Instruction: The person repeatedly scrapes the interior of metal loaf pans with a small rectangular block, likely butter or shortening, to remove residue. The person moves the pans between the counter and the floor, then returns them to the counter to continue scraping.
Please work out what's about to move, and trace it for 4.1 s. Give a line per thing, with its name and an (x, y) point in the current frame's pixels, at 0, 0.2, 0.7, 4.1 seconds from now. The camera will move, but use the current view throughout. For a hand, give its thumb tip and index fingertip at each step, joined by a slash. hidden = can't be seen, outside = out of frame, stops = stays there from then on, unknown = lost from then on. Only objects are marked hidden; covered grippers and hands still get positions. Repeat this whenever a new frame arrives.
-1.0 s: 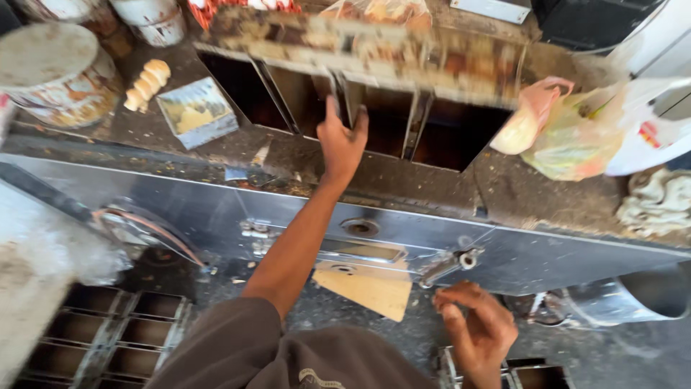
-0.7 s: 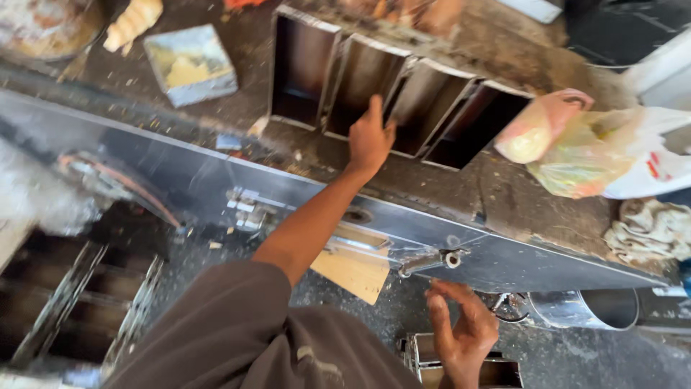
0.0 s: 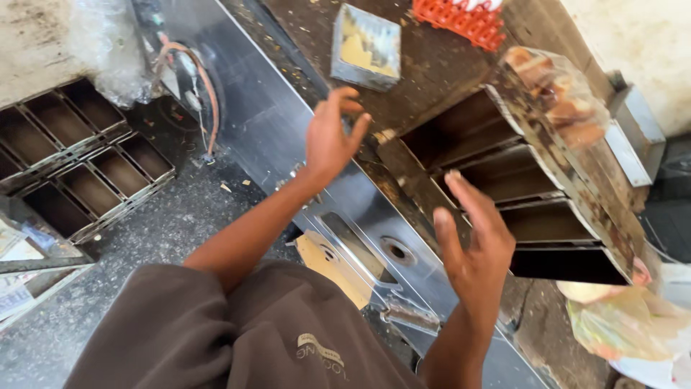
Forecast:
small square metal tin of yellow grease: (366, 46) (366, 46) (356, 46) (377, 65)
left hand: (367, 117)/(353, 92) (354, 105)/(316, 53) (358, 98)/(320, 46) unknown
right hand: (439, 210)/(456, 183) (392, 93)/(391, 81) (364, 64)/(354, 56) (435, 194)/(441, 175)

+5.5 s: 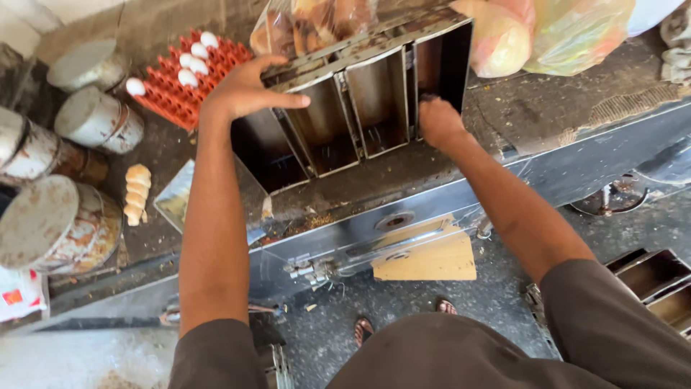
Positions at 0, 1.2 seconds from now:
left hand: (304, 104)/(286, 59) (317, 119)/(286, 64)
right hand: (426, 120)/(427, 115) (393, 54)/(386, 47)

